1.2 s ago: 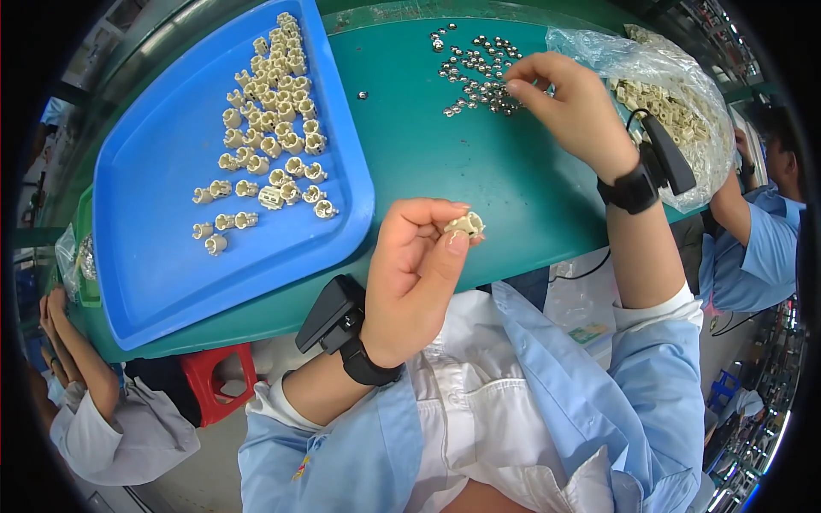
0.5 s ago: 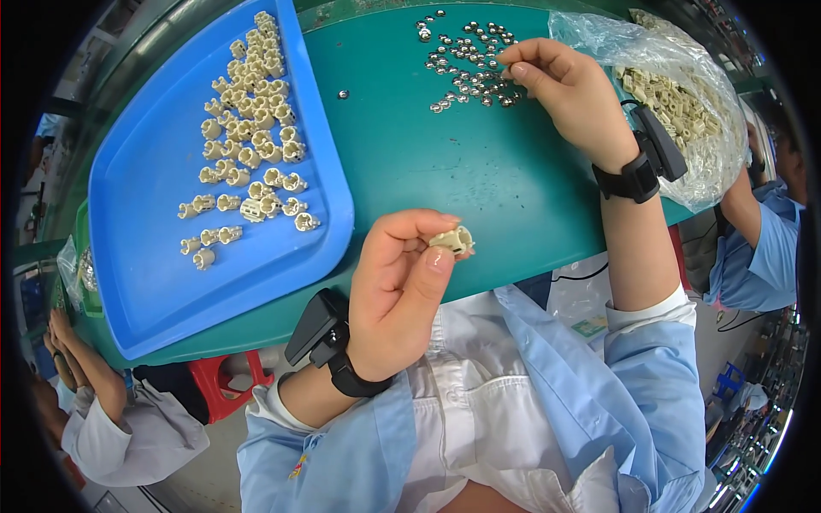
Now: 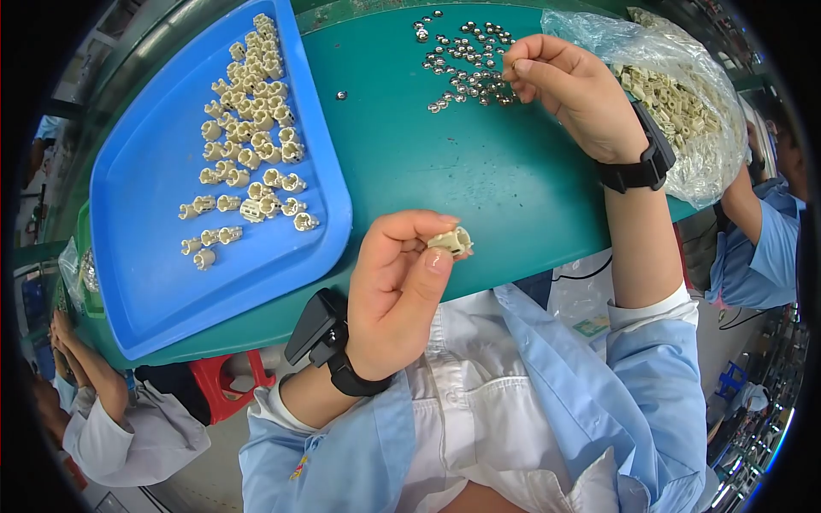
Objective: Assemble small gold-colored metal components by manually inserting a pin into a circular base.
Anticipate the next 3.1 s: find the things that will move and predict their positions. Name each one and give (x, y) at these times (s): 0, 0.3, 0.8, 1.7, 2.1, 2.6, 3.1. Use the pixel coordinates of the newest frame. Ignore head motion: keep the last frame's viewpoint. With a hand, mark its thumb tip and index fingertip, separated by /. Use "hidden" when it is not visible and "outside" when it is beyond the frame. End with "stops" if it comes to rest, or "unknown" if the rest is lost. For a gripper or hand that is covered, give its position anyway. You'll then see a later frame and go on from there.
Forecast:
small shiny metal cap: hidden hidden (520, 62) (516, 68) (489, 196) hidden hidden
right hand: (523, 67)/(506, 60) (523, 63)/(507, 57) (525, 60)/(516, 52) (529, 66)/(513, 56) (502, 192)/(487, 186) (475, 234)/(461, 201) (472, 242)/(453, 223)

